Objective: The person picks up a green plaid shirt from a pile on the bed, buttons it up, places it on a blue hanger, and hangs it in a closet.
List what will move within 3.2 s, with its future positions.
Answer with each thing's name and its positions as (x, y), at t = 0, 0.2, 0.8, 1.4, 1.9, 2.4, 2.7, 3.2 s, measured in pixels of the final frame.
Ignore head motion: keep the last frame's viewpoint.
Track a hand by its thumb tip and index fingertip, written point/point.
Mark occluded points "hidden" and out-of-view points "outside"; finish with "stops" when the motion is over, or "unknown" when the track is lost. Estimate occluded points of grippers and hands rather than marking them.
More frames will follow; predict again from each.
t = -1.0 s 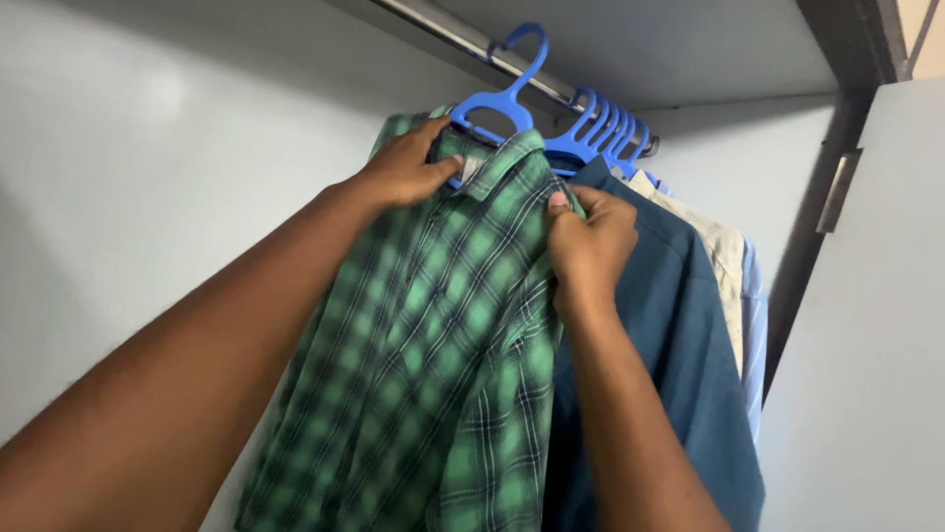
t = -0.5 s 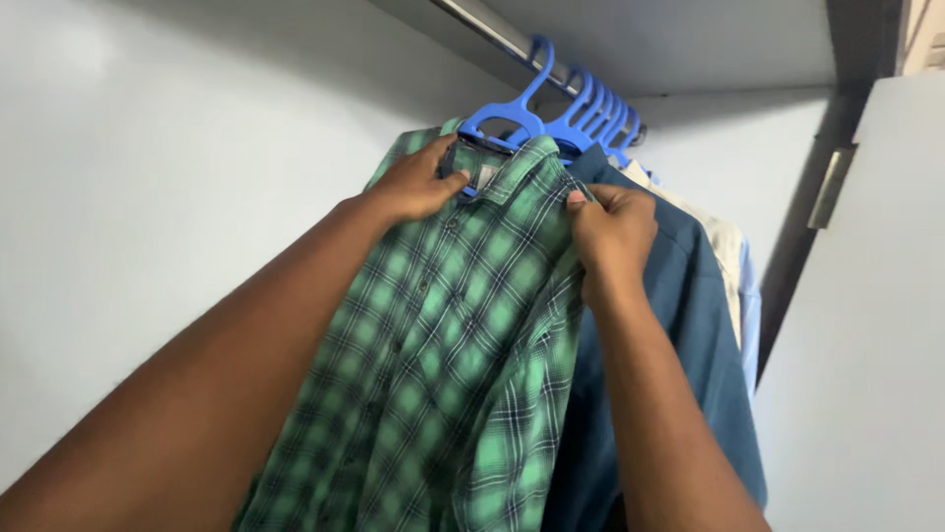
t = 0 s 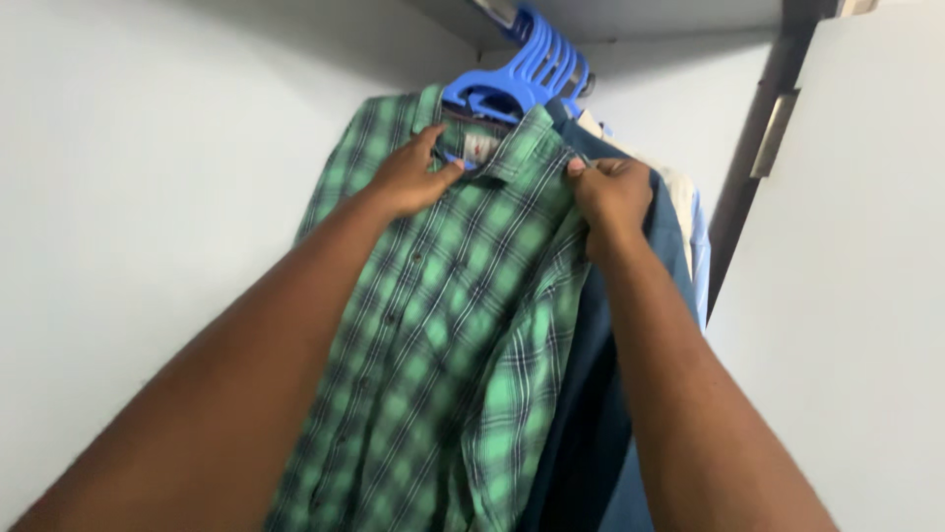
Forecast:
green plaid shirt: (436, 318) (437, 338) (489, 350) (484, 336) (511, 323) (464, 318) (442, 302) (442, 353)
blue plastic hanger: (499, 80) (504, 88) (531, 88) stops
left hand: (460, 165)/(439, 120) (407, 152)/(396, 122) (312, 192)/(287, 190) (305, 177)/(269, 157) (296, 178)/(253, 155) (310, 182)/(276, 148) (327, 198)/(297, 163) (341, 216)/(322, 175)
right hand: (569, 160)/(576, 177) (569, 201)/(583, 212) (615, 238)/(667, 224) (605, 258)/(617, 252) (593, 262)/(593, 276) (578, 300)/(640, 273) (563, 319)/(623, 284) (726, 436)/(691, 302)

